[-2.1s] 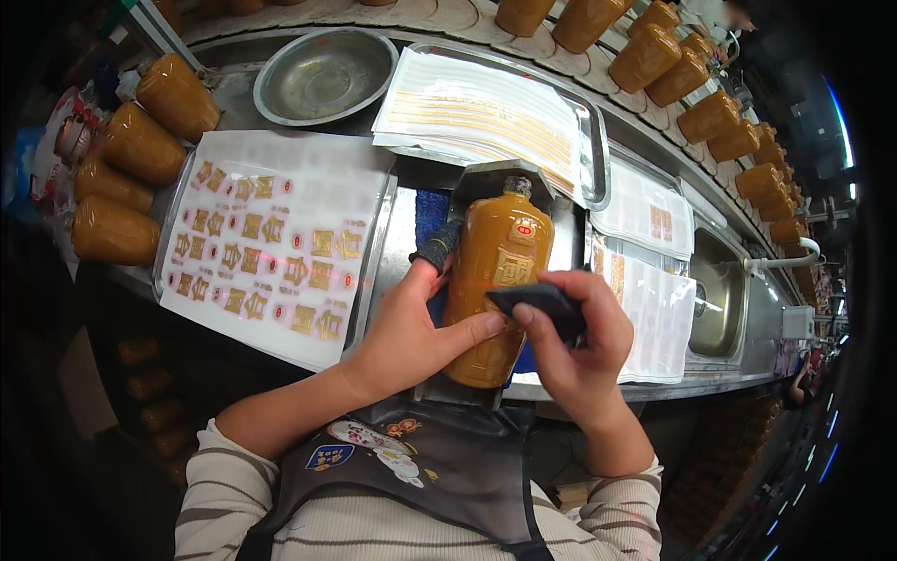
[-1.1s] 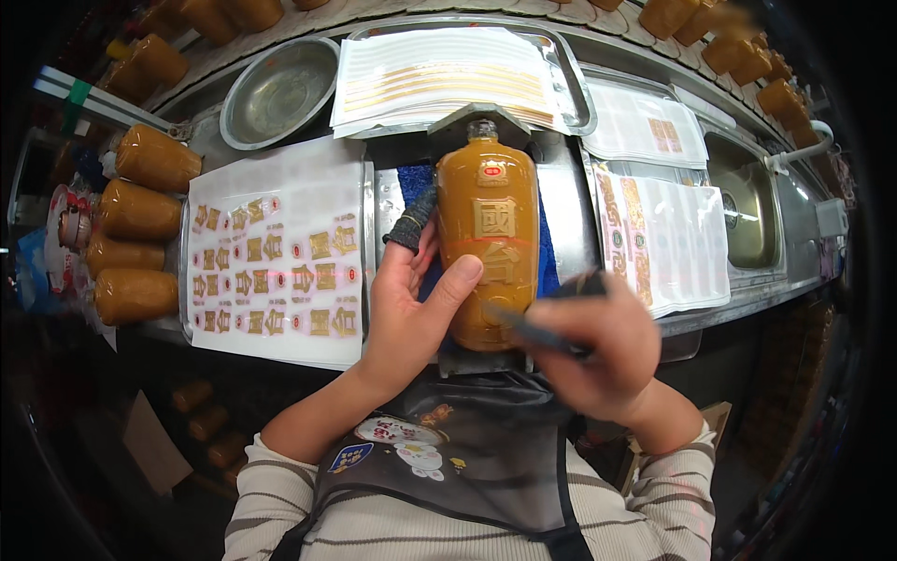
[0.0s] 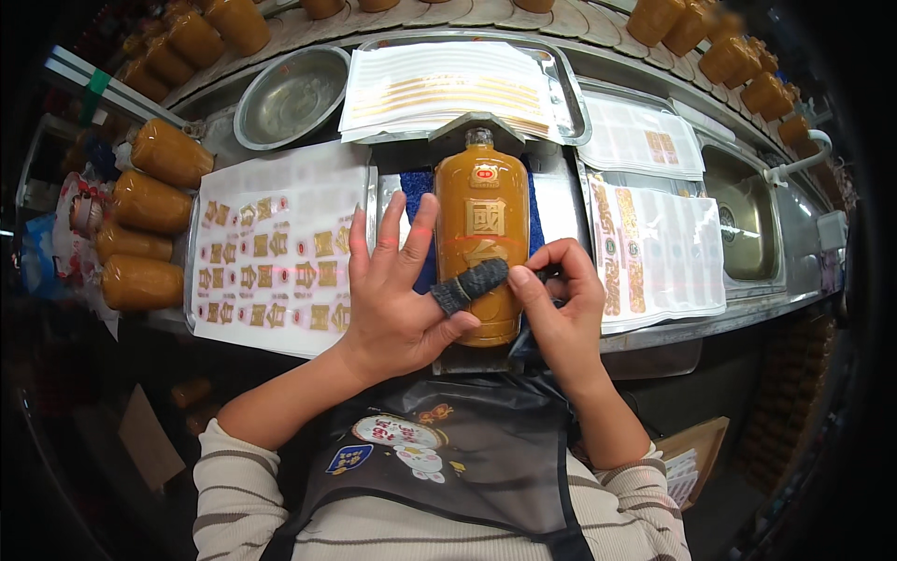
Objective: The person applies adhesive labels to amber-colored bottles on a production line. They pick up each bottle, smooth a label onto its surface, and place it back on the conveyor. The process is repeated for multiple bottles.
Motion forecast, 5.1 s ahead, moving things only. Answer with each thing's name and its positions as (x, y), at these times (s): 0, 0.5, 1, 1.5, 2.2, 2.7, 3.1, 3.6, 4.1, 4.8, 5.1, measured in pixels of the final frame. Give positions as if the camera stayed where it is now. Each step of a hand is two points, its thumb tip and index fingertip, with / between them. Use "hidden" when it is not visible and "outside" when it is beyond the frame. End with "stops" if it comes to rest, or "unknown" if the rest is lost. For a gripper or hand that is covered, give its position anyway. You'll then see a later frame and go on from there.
dark blue squeegee: (530, 334) (526, 329) (518, 326) (522, 319) (568, 268) (469, 346) (565, 263) (657, 331) (688, 280) (710, 234) (724, 292)
gold label strip with green emblem: (632, 250) (632, 250) (632, 250) (632, 250) (632, 250) (632, 250) (632, 250) (631, 249) (650, 232) (664, 197) (664, 239)
left hand: (481, 318)/(476, 276) (473, 307)/(471, 266) (459, 248)/(438, 233) (471, 195)/(449, 189) (479, 313)/(484, 282) (416, 282)/(415, 243) (478, 263)/(455, 220) (471, 269)/(441, 223) (453, 269)/(432, 218) (430, 262)/(408, 202) (571, 272)/(577, 250)
right hand: (519, 268)/(533, 273) (507, 259)/(530, 265) (499, 266)/(529, 273) (497, 265)/(528, 272) (574, 252)/(582, 217) (493, 355)/(478, 347) (551, 259)/(568, 246) (641, 287)/(661, 287) (668, 255)/(685, 224) (693, 202)/(696, 197) (705, 240)/(708, 231)

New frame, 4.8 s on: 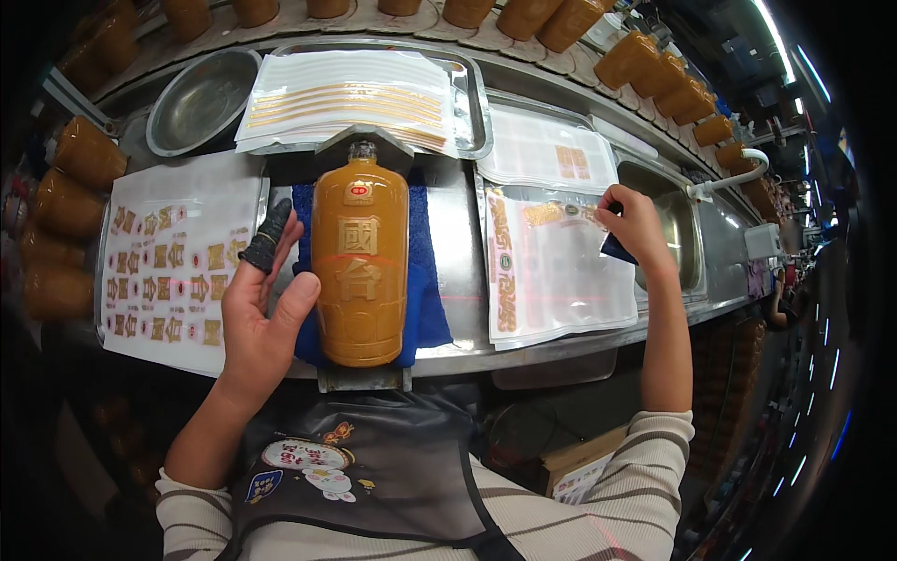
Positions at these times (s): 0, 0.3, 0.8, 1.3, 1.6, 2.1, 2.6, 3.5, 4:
dark blue squeegee: (618, 247) (628, 305) (482, 417) (472, 361) (467, 360) (465, 357) (463, 354) hidden hidden
gold label strip with green emblem: (569, 210) (562, 253) (361, 386) (363, 323) stops
left hand: (308, 276)/(291, 214) (446, 289)/(454, 265) (322, 363)/(319, 339) (319, 305)/(314, 275) (321, 304)/(311, 279) (323, 301)/(312, 287) (325, 300)/(313, 288) (347, 312)/(324, 233) (351, 315)/(326, 238)
right hand: (600, 216)/(604, 210) (607, 254)/(610, 244) (442, 375)/(449, 366) (424, 305)/(433, 309) (420, 305)/(430, 306) (419, 303)/(427, 305) (418, 303)/(427, 302) (402, 310)/(423, 266) (405, 307)/(424, 261)

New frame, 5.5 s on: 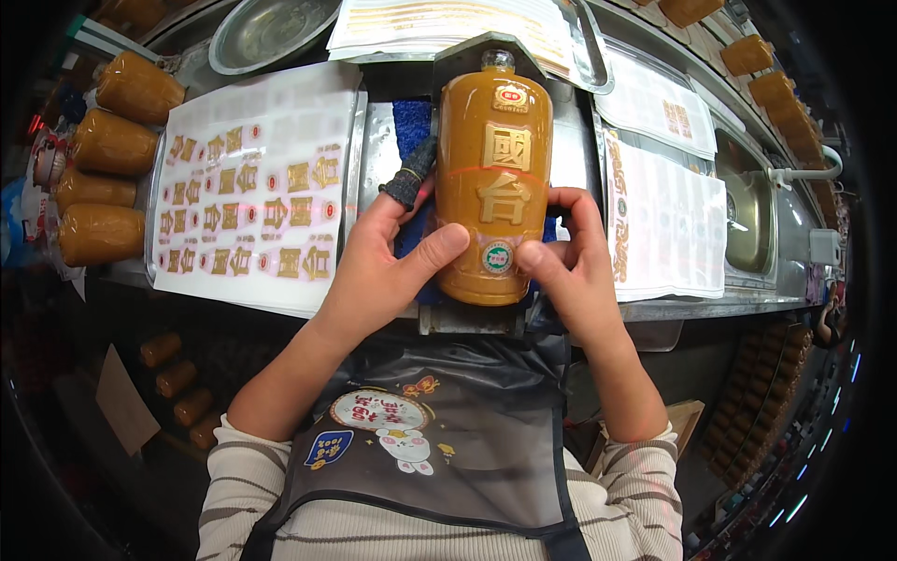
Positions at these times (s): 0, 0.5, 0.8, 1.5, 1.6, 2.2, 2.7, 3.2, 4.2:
gold label strip with green emblem: (496, 257) (498, 258) (495, 258) (477, 253) (473, 252) (473, 251) (489, 257) (502, 254) (506, 250)
left hand: (468, 235)/(443, 159) (490, 250)/(456, 169) (494, 255)/(460, 171) (501, 254)/(449, 202) (490, 255)/(446, 192) (500, 255)/(458, 176) (490, 240)/(453, 161) (488, 252)/(453, 163) (485, 267)/(444, 175)
right hand: (513, 245)/(538, 202) (524, 241)/(539, 197) (531, 241)/(538, 196) (539, 246)/(533, 218) (542, 267)/(537, 229) (519, 302)/(530, 233) (517, 259)/(539, 212) (513, 241)/(546, 209) (514, 254)/(546, 207)

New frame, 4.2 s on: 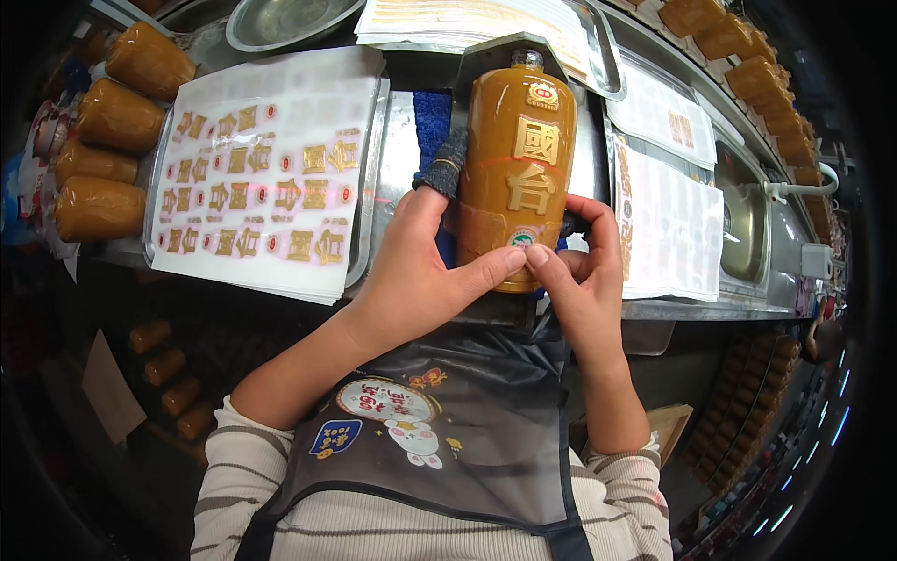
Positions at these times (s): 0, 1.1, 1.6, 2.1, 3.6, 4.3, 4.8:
dark blue squeegee: hidden (558, 317) (553, 336) (557, 336) (539, 335) (603, 267) (597, 257)
left hand: (502, 257)/(463, 165) (475, 246)/(455, 164) (485, 262)/(460, 170) (462, 238)/(457, 171) (513, 261)/(475, 170) (500, 263)/(462, 174) (508, 297)/(500, 248)
right hand: (531, 245)/(561, 202) (544, 268)/(562, 210) (544, 268)/(562, 210) (554, 265)/(560, 216) (530, 260)/(554, 213) (580, 258)/(607, 234) (580, 254)/(606, 232)

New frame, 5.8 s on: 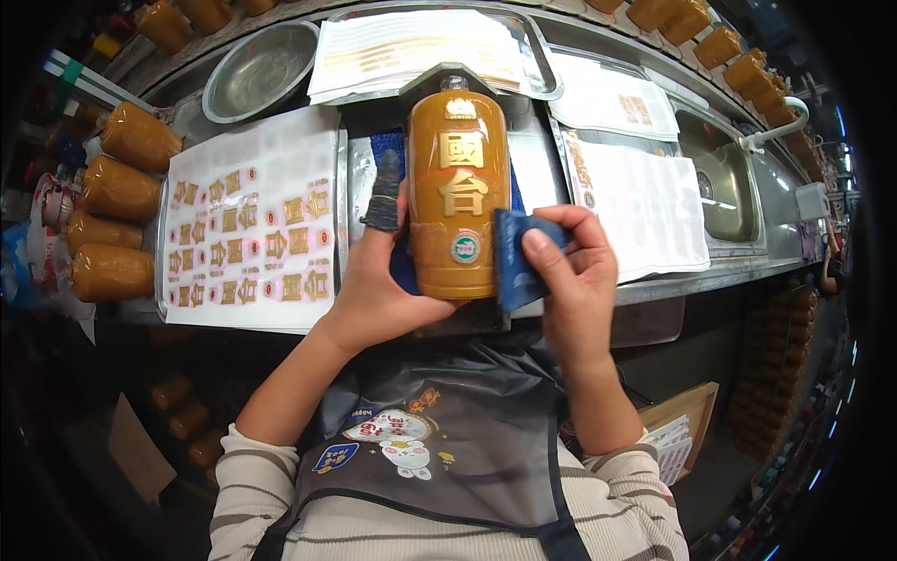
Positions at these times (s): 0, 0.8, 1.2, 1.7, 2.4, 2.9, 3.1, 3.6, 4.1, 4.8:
dark blue squeegee: (524, 258) (547, 265) (543, 266) (542, 265) (510, 308) (514, 309) (514, 307) (548, 251) (524, 266) (479, 313)
gold label strip with green emblem: (465, 248) (472, 251) (476, 249) (474, 247) (477, 244) (479, 249) (479, 249) (477, 252) (481, 248) (484, 246)
left hand: (461, 299)/(420, 182) (477, 267)/(418, 180) (467, 245)/(435, 192) (484, 245)/(443, 218) (476, 254)/(437, 197) (467, 247)/(436, 187) (466, 248)/(435, 187) (459, 247)/(427, 182) (465, 253)/(434, 186) (456, 254)/(434, 188)
right hand: (536, 236)/(547, 215) (535, 265)/(563, 240) (529, 268)/(553, 249) (532, 264)/(554, 250) (488, 245)/(520, 236) (499, 244)/(521, 232) (495, 249)/(522, 233) (553, 243)/(568, 217) (508, 286)/(513, 263) (496, 308)/(478, 289)

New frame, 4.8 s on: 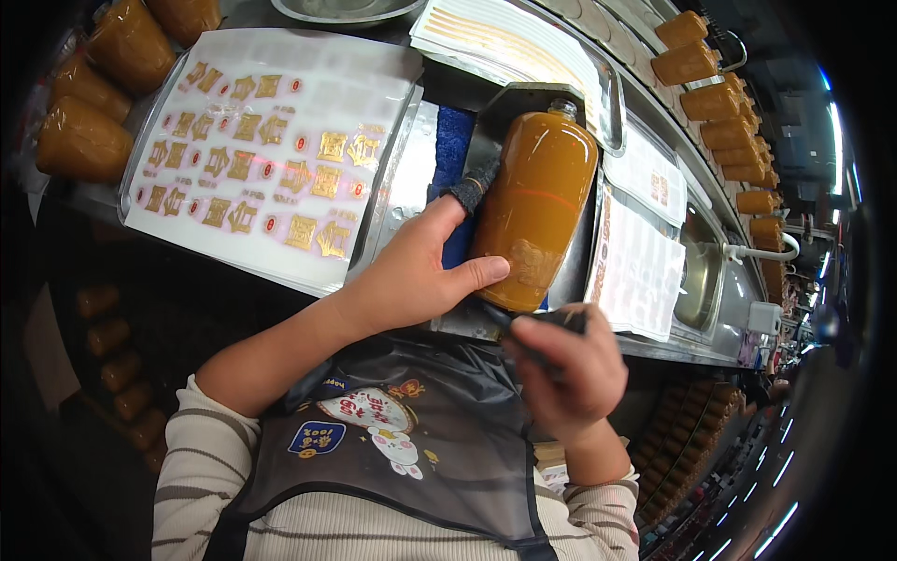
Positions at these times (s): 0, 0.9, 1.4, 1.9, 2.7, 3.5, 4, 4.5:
amber bottle with gold characters: (535, 206) (536, 203) (531, 207) (513, 201) (510, 199) (477, 188) (531, 201) (524, 202)
dark blue squeegee: (516, 328) (577, 217) (525, 331) (551, 289) (528, 326) (556, 277) (540, 314) (544, 331)
gold label strip with green emblem: (524, 262) (523, 264) (513, 270) (499, 260) (474, 257) (495, 262) (511, 266) (501, 259)
left hand: (497, 261)/(491, 186) (492, 310)/(528, 206) (492, 293)/(514, 190) (474, 294)/(493, 202) (478, 312)/(478, 187) (462, 289)/(459, 211) (528, 253)/(480, 179) (542, 254)/(492, 206)
right hand: (526, 327)/(531, 309) (564, 228)/(579, 209) (542, 301)/(555, 290) (556, 286)/(572, 278) (537, 307)/(560, 297) (564, 265)/(576, 253) (544, 250)/(553, 264) (539, 273)/(546, 264)

